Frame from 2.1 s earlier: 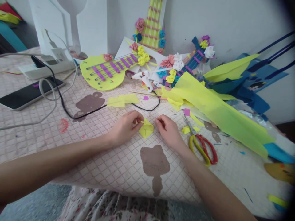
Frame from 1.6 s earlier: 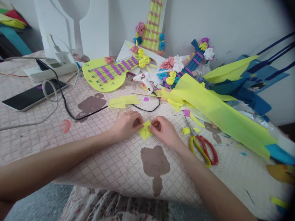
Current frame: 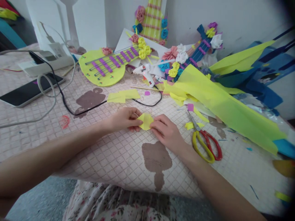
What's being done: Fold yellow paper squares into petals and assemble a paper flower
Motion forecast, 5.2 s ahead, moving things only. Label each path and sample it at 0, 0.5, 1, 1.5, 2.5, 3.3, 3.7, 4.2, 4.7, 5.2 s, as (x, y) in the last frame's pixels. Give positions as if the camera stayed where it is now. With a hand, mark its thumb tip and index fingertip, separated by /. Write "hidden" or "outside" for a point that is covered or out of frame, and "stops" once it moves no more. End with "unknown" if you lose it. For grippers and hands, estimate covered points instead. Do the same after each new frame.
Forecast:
yellow paper square folded into a pleated strip: (146, 121) (147, 124) (147, 123) (147, 123) (147, 123) (147, 122) (147, 120) (148, 122) (148, 123) (151, 108)
left hand: (144, 123)/(142, 119) (141, 129)/(142, 129) (140, 126)/(140, 128) (140, 125)/(140, 128) (140, 125)/(139, 127) (140, 125)/(140, 125) (145, 125)/(142, 126) (145, 126)/(142, 122) (145, 119)/(143, 115) (148, 109)/(144, 111)
right hand: (155, 129)/(151, 129) (154, 130)/(152, 131) (154, 129)/(154, 130) (154, 129)/(154, 129) (153, 128)/(154, 130) (154, 128)/(152, 127) (151, 126)/(151, 127) (154, 127)/(153, 123) (157, 119)/(156, 119) (159, 116)/(158, 114)

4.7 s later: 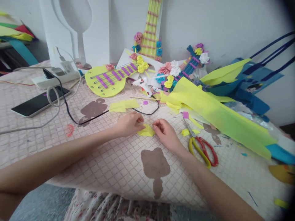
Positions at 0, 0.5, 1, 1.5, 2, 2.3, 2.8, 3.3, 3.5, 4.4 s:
yellow paper square folded into a pleated strip: (147, 131) (149, 116) (149, 131) (146, 128) (147, 132) stops
left hand: (143, 127)/(142, 123) (146, 118)/(143, 120) (149, 123)/(146, 126) (146, 121)/(143, 124) (143, 133)/(145, 133) (144, 133)/(144, 135) (144, 133)/(143, 135) stops
right hand: (154, 127)/(154, 126) (156, 124)/(155, 122) (153, 130)/(154, 129) (151, 133)/(150, 132) (154, 133)/(152, 135) (154, 138)/(153, 137) (155, 138)/(154, 139) (155, 136)/(155, 138) stops

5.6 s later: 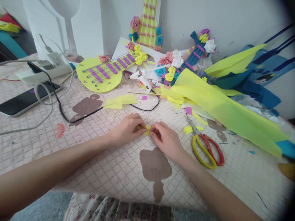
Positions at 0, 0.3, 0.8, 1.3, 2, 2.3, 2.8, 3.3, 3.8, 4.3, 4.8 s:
yellow paper square folded into a pleated strip: (148, 130) (148, 130) (147, 130) (148, 128) (148, 128) (148, 128) (147, 128) (145, 127) (147, 126) stops
left hand: (144, 130)/(144, 131) (142, 131)/(143, 129) (143, 131)/(147, 129) (143, 128)/(143, 130) (143, 125)/(143, 128) (142, 124)/(142, 126) (142, 124)/(142, 126) (147, 126)/(146, 127) stops
right hand: (153, 133)/(152, 134) (155, 135)/(153, 132) (153, 136)/(151, 134) (155, 131)/(153, 132) (154, 127)/(154, 130) (154, 127)/(155, 130) (155, 128)/(155, 129) (152, 128)/(153, 129) (149, 129)/(150, 128) (150, 127)/(151, 129) (151, 125)/(152, 128)

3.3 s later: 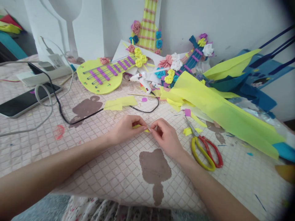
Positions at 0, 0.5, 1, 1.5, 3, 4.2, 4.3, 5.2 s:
yellow paper square folded into a pleated strip: (145, 129) (147, 128) (146, 128) (146, 126) (149, 124) (194, 131) stops
scissors with red and yellow handles: (203, 147) (203, 147) (203, 147) (203, 147) (203, 147) (211, 146) (219, 145) (202, 146)
left hand: (147, 128)/(146, 129) (148, 127)/(146, 129) (148, 128)/(146, 129) (147, 127)/(147, 129) (143, 118)/(146, 123) (186, 128)/(186, 127) (185, 128)/(186, 126) (123, 111)/(131, 104)
right hand: (152, 130)/(153, 131) (149, 131)/(150, 130) (150, 129)/(151, 131) (151, 127)/(152, 130) (155, 126)/(157, 130) (211, 150)/(214, 143) (216, 151)/(221, 143) (170, 143)/(169, 139)

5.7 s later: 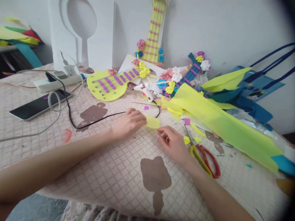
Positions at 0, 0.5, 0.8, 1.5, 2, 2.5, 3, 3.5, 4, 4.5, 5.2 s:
yellow paper square: hidden (137, 130) (147, 136) (148, 140) (150, 144) (148, 145) (149, 144) (150, 145) (148, 143) stops
yellow paper square: (152, 123) (150, 127) (150, 128) (154, 128) (154, 128) (155, 129) (153, 123) (142, 114) stops
left hand: (143, 124)/(145, 124) (136, 133)/(139, 128) (143, 137)/(143, 140) (141, 139)/(140, 142) (140, 141)/(141, 144) (148, 128)/(148, 122) (145, 122)/(145, 120) (146, 161)/(152, 139) (141, 143)/(143, 146) (140, 147)/(140, 150) (142, 147)/(142, 148)
right hand: (159, 137)/(157, 134) (151, 138)/(149, 132) (151, 140)/(147, 136) (152, 147)/(148, 146) (159, 147)/(153, 146) (157, 150)/(154, 154) (158, 149)/(155, 151) (160, 147)/(157, 147) (157, 148)/(153, 147) (154, 151)/(153, 153) (152, 149)/(153, 150)

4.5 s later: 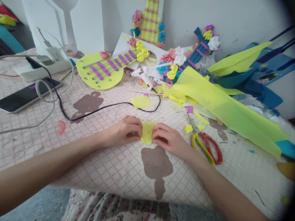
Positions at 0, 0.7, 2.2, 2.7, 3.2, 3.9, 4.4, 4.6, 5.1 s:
left hand: (140, 136)/(140, 139) (142, 136)/(142, 138) (142, 133)/(141, 135) (141, 134)/(140, 135) (141, 134)/(140, 136) (141, 134)/(142, 133) (141, 134)/(142, 136) (142, 136)/(143, 135) (147, 146)/(143, 136)
right hand: (155, 140)/(154, 143) (153, 138)/(154, 140) (151, 136)/(152, 137) (152, 136)/(152, 137) (152, 136)/(152, 137) (152, 136)/(151, 137) (152, 137)/(150, 137) (151, 138)/(150, 136) (150, 144)/(149, 136)

